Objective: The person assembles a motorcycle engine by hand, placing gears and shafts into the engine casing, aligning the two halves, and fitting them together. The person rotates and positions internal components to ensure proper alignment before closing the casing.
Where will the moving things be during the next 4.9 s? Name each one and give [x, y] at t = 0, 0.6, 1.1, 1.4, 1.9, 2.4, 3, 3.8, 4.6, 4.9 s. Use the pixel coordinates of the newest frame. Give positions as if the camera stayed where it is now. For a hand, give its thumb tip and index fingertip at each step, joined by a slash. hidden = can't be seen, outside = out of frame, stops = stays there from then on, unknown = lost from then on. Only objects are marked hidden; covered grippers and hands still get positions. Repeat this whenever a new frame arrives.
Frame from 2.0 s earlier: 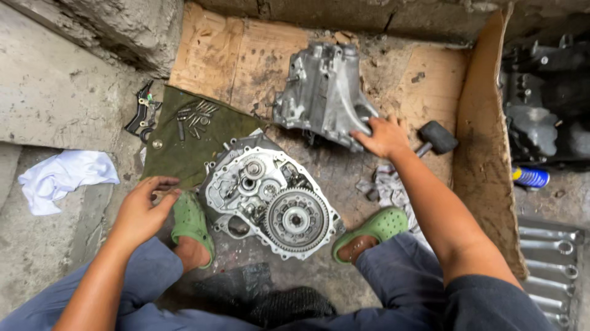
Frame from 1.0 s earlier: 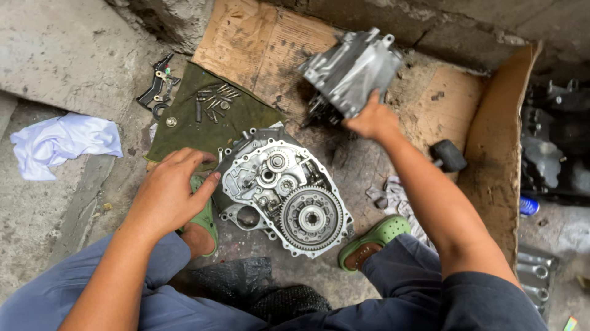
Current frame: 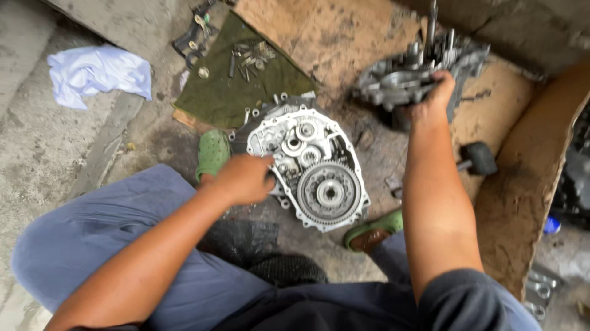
silver casing half with gear shafts: [417, 81] [394, 121] [397, 135] [421, 146] [402, 145] [382, 168] [380, 171] [379, 158] [386, 165] [387, 163]
left hand: [271, 181]/[271, 162] [297, 172]/[298, 160] [353, 50]/[351, 55] [406, 71]/[392, 78] [420, 88]/[415, 71] [363, 120]/[357, 108] [342, 132]/[337, 119] [303, 132]/[301, 126] [344, 136]/[332, 123] [392, 93]/[387, 77]
right hand: [436, 63]/[416, 60] [417, 147]/[405, 142] [433, 171]/[412, 161] [465, 184]/[447, 169] [398, 195]/[383, 170] [399, 217]/[379, 199] [414, 200]/[409, 197] [419, 184]/[444, 193] [421, 140]/[423, 141] [416, 205]/[442, 223]

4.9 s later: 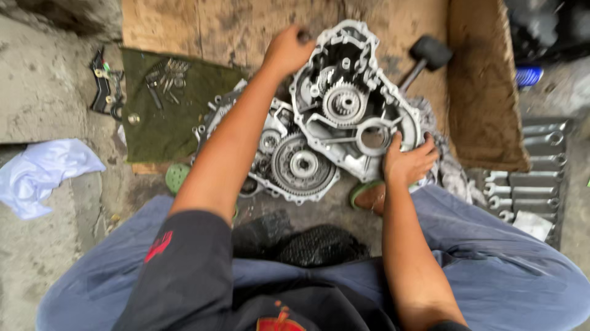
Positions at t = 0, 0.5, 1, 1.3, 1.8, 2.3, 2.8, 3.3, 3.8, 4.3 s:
silver casing half with gear shafts: [350, 106] [362, 99] [369, 97] [372, 95] [387, 87] [382, 88] stops
left hand: [318, 37]/[306, 23] [307, 51]/[294, 35] [303, 82]/[288, 52] [302, 102]/[282, 82] [309, 116]/[307, 96] [331, 111]/[328, 104] stops
right hand: [399, 129]/[430, 132] [419, 101]/[438, 96] [422, 67]/[438, 54] [413, 51]/[424, 37] [377, 80]/[379, 75] [375, 84]/[373, 86] [378, 81]/[370, 81] [370, 90]/[381, 94] [372, 89]/[386, 88] [384, 85]/[390, 79]

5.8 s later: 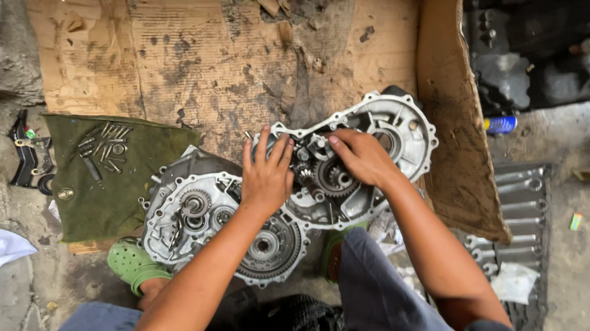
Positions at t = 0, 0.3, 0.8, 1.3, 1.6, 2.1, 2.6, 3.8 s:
left hand: [290, 172]/[289, 143] [290, 170]/[288, 140] [290, 165]/[289, 141] [300, 159]/[293, 146] [298, 160]/[293, 146] [297, 160]/[292, 147] [296, 157]/[291, 140] [276, 156]/[279, 140]
right hand: [331, 139]/[329, 133] [327, 140]/[328, 136] [326, 139]/[328, 132] [340, 135]/[337, 130] [333, 145]/[327, 140] [333, 144]/[327, 140] [330, 137]/[324, 133] [287, 124]/[286, 105]

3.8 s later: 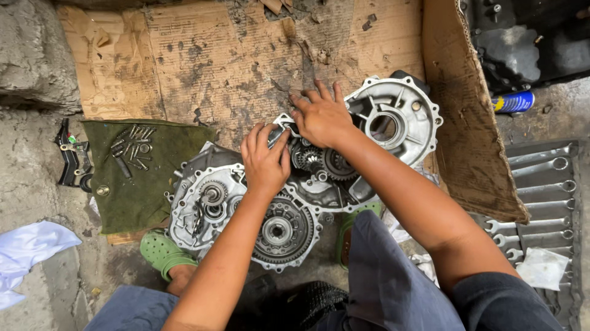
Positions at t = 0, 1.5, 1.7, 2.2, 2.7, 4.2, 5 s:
left hand: [287, 147]/[288, 131] [304, 157]/[296, 151] [305, 155]/[299, 154] [289, 151]/[286, 143] [281, 151]/[297, 138] [284, 142]/[290, 139] [283, 141]/[289, 136]
right hand: [295, 115]/[294, 98] [336, 126]/[336, 126] [341, 124]/[341, 123] [344, 129]/[342, 127] [357, 130]/[356, 127] [339, 139]/[338, 126] [333, 139]/[335, 120]

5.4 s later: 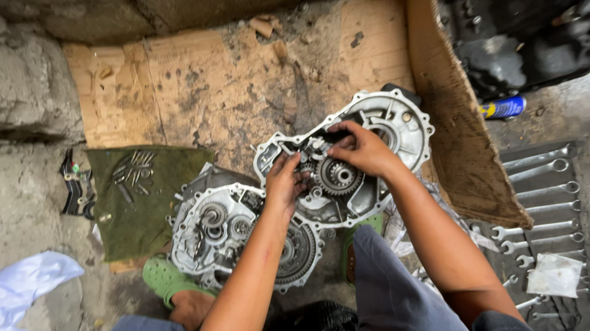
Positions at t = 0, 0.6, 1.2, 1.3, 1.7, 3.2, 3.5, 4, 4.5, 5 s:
left hand: [298, 155]/[297, 150] [301, 159]/[295, 155] [316, 168]/[313, 183] [320, 172]/[313, 189] [329, 190]/[311, 193] [332, 185]/[316, 194] [330, 187]/[313, 195] [319, 176]/[306, 192] [324, 189]/[314, 194] [316, 219]/[308, 191]
right hand: [330, 153]/[329, 133] [344, 170]/[350, 147] [326, 190]/[339, 148] [341, 189]/[337, 144] [341, 163]/[328, 138] [325, 154]/[329, 138] [314, 157]/[320, 143] [312, 155]/[319, 147] [313, 158]/[319, 149] [320, 131]/[313, 143]

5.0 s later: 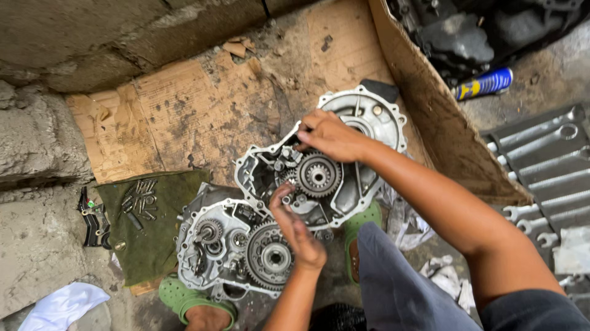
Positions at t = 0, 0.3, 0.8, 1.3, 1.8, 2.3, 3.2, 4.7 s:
left hand: [295, 223]/[291, 196] [281, 180]/[286, 201] [281, 184]/[294, 195] [301, 203]/[296, 191] [304, 183]/[294, 204] [283, 204]/[293, 185] [313, 196]/[305, 205] [301, 182]/[299, 197]
right hand: [300, 137]/[299, 149] [295, 134]/[295, 150] [299, 135]/[298, 151] [300, 134]/[299, 150] [302, 135]/[300, 149] [308, 138]/[300, 148] stops

